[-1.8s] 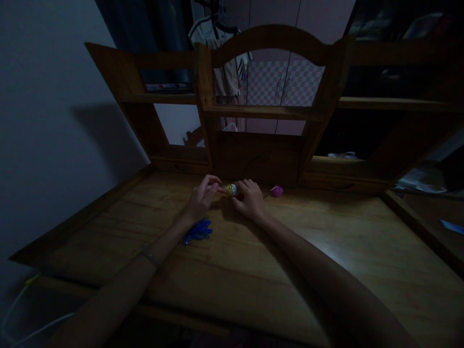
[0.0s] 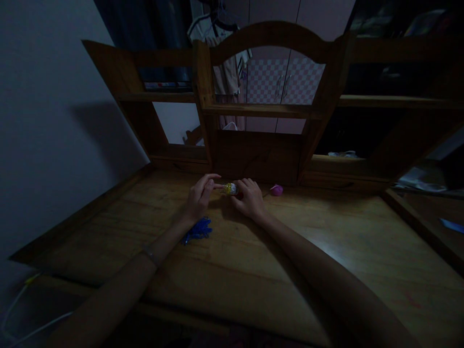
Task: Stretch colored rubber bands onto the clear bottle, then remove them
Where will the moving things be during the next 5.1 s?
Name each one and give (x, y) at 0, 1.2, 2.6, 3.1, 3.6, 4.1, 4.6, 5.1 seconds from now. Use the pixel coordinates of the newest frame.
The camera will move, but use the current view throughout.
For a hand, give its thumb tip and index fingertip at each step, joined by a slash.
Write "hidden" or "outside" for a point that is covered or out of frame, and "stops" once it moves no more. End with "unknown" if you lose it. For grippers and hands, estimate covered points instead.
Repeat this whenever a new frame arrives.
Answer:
small clear bottle: (231, 189) (230, 189) (232, 190) (232, 189) (246, 177) (236, 183) (234, 187) (233, 189)
left hand: (213, 181)/(221, 178) (221, 185)/(221, 178) (216, 183)/(223, 174) (214, 181)/(219, 171) (206, 177)/(210, 168) (231, 194)/(228, 175) (235, 206)/(233, 184) (237, 207)/(234, 188)
right hand: (232, 196)/(232, 187) (233, 197)/(232, 187) (232, 197)/(231, 188) (232, 197)/(232, 188) (237, 182)/(246, 175) (231, 190)/(242, 167) (228, 191)/(234, 175) (227, 187)/(233, 184)

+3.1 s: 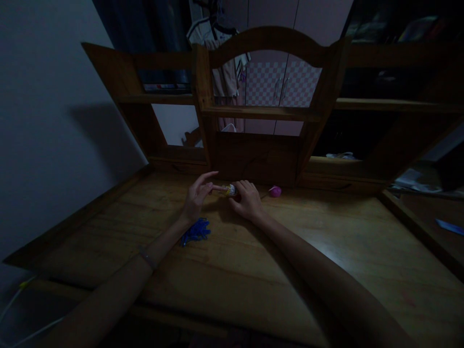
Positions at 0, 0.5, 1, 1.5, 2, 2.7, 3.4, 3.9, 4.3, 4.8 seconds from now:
small clear bottle: (231, 190) (244, 178) (235, 185) (233, 189) (231, 191) (233, 197) (230, 192) (232, 196) stops
left hand: (213, 183)/(218, 173) (205, 179)/(209, 170) (229, 196)/(226, 177) (234, 208)/(232, 186) (236, 209)/(232, 190) (236, 209)/(233, 184) (234, 209)/(233, 195) unknown
right hand: (231, 198)/(230, 189) (236, 183)/(244, 177) (229, 191)/(241, 168) (227, 192)/(233, 177) (226, 188)/(232, 185) (229, 191)/(235, 194) (233, 188)/(230, 184) (237, 201)/(230, 195) (237, 199)/(231, 194) (237, 197)/(230, 195)

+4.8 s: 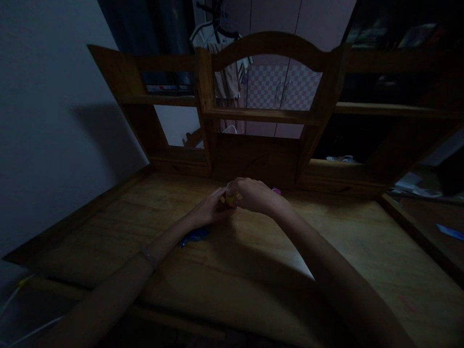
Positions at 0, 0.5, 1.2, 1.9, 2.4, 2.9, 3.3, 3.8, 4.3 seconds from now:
small clear bottle: (232, 197) (234, 197) (236, 197) (225, 207) (217, 220) (211, 223) (209, 223) (221, 191) (223, 190)
bunch of blue bands: (195, 235) (195, 235) (195, 235) (195, 235) (195, 235) (197, 231) (196, 230) (209, 189) (211, 185)
left hand: (235, 210)/(236, 191) (226, 204)/(227, 192) (214, 193)/(214, 198) (172, 232)/(180, 218) (182, 225)/(186, 218) (187, 206)/(195, 203) (179, 207)/(196, 202) (202, 169)/(219, 166) (209, 177)/(217, 164)
right hand: (236, 198)/(230, 196) (241, 198)/(234, 198) (231, 194)/(230, 190) (230, 221)/(224, 209) (227, 235)/(217, 219) (219, 234)/(213, 219) (214, 234)/(209, 221) (223, 200)/(221, 191) (228, 197)/(224, 185)

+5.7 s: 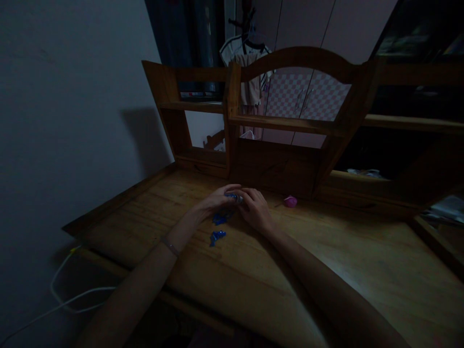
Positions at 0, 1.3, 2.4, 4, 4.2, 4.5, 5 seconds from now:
small clear bottle: (238, 198) (241, 195) (244, 193) (237, 197) (240, 195) (241, 193) (246, 191)
bunch of blue bands: (231, 196) (236, 192) (239, 189) hidden (236, 193) (237, 191) (242, 188)
left hand: (239, 201)/(242, 186) (231, 194)/(240, 182) (229, 189)/(241, 179) unknown
right hand: (240, 204)/(233, 193) (243, 202)/(238, 188) (245, 199)/(242, 186) (242, 203)/(235, 191) (244, 202)/(239, 188) (246, 201)/(241, 186) (247, 198)/(246, 184)

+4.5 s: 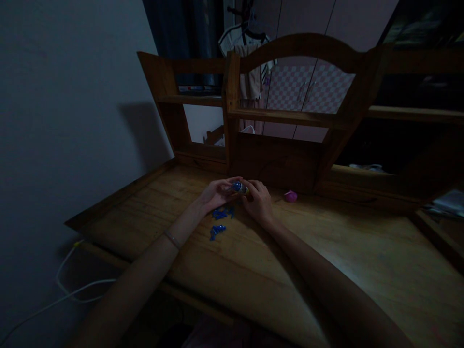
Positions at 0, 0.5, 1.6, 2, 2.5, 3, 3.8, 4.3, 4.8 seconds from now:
small clear bottle: (241, 188) (246, 185) (251, 183) (250, 182) (245, 184) stops
bunch of blue bands: (237, 186) (241, 183) (248, 178) (246, 178) (242, 182) stops
small clump of blue bands: (221, 214) (221, 214) (223, 214) (228, 210) (225, 178) (234, 181) (235, 180) (238, 183) hidden
left hand: (231, 186)/(241, 178) (230, 187)/(239, 180) (222, 221)/(231, 215) (228, 210)/(233, 208) (229, 178)/(227, 175) (234, 180)/(235, 177) (235, 181)/(234, 179) (229, 177)/(237, 176) (221, 175)/(230, 169)
right hand: (246, 196)/(241, 181) (247, 192)/(246, 179) (251, 189)/(253, 177) (251, 189)/(252, 177) (247, 192)/(246, 178) stops

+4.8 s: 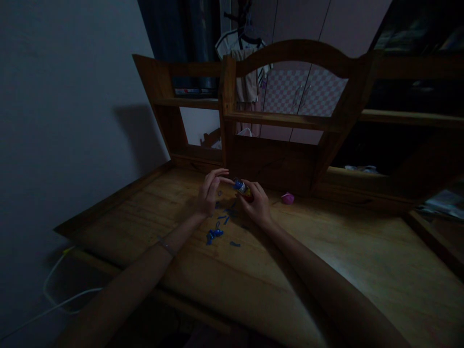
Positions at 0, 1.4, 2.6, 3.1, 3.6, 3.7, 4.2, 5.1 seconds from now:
small clear bottle: (243, 189) (241, 190) (248, 184) (254, 183) stops
bunch of blue bands: (239, 185) (237, 187) (244, 181) (251, 178) stops
left hand: (218, 178)/(227, 172) (225, 182)/(234, 177) (232, 191)/(234, 199) (245, 200)/(243, 213) (244, 197)/(241, 212) (242, 197)/(236, 217) (251, 208)/(243, 229) (246, 203)/(237, 223)
right hand: (241, 195)/(241, 182) (240, 198)/(238, 184) (248, 192)/(249, 179) (251, 187)/(256, 178) stops

